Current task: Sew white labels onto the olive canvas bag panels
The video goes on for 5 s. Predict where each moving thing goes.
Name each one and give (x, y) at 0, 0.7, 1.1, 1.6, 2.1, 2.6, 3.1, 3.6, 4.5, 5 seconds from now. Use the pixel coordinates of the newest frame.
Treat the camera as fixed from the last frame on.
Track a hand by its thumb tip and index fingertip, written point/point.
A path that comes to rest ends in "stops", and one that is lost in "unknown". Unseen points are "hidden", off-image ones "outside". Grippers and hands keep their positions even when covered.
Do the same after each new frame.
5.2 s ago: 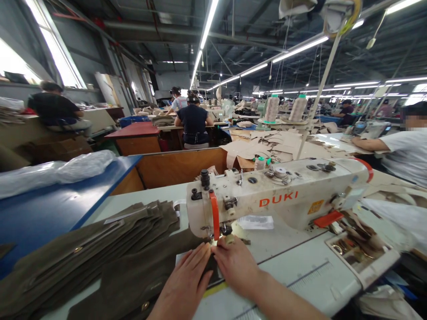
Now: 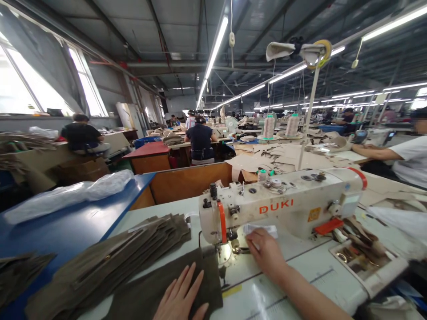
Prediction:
olive canvas bag panel: (163, 289) (168, 281) (165, 284) (157, 298) (155, 298) (158, 294) (157, 295) (160, 289) stops
white label: hidden (259, 230) (256, 233) (201, 279) (200, 279) (200, 273) stops
left hand: (202, 304)/(204, 272) (206, 295)/(206, 266) (206, 294)/(206, 263) (191, 285)/(195, 275) (192, 285)/(198, 269) (202, 277)/(214, 276) (201, 279)/(213, 276) (202, 282)/(215, 275) (200, 283)/(216, 274) (211, 289)/(220, 271)
right hand: (249, 240)/(245, 244) (263, 227)/(260, 231) (254, 242)/(252, 247) (221, 267)/(217, 264) unknown

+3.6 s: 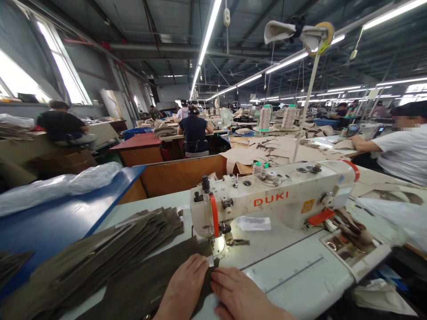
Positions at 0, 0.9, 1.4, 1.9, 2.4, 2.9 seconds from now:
white label: (197, 264) (195, 267) (195, 266) (198, 258) (198, 256) (197, 248)
left hand: (195, 275)/(209, 268) (193, 277)/(209, 266) (204, 282)/(213, 264) (206, 272)/(214, 256) (207, 270)/(216, 254) (205, 261)/(214, 247)
right hand: (213, 317)/(207, 286) (216, 274)/(215, 271) (215, 272)/(215, 270) (217, 261)/(215, 260) (219, 260)/(215, 257) (220, 259)/(218, 263)

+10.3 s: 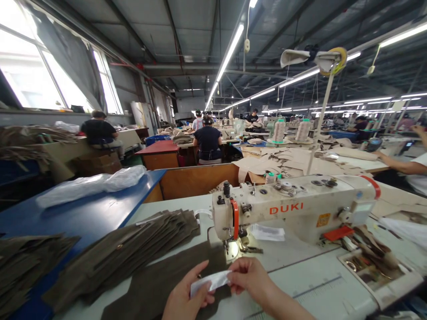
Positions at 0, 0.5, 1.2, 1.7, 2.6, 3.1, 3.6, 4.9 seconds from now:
olive canvas bag panel: (167, 284) (168, 282) (169, 281) (170, 279) (171, 278) (171, 279) (173, 280) (178, 266)
white label: (211, 283) (208, 273) (207, 269) (210, 267) (209, 266) (209, 267) (209, 269) (215, 258)
left hand: (205, 277)/(205, 263) (212, 280)/(224, 274) (212, 272)/(221, 275) (212, 273)/(223, 274) (211, 273)/(223, 272) (211, 275)/(223, 272) (211, 280)/(224, 270) (224, 276)/(230, 256)
right hand: (221, 276)/(227, 278) (215, 268)/(221, 275) (226, 314)/(219, 298) (224, 312)/(219, 296) (224, 311)/(219, 296) (224, 312)/(219, 297) (228, 275)/(228, 274) (233, 260)/(230, 263)

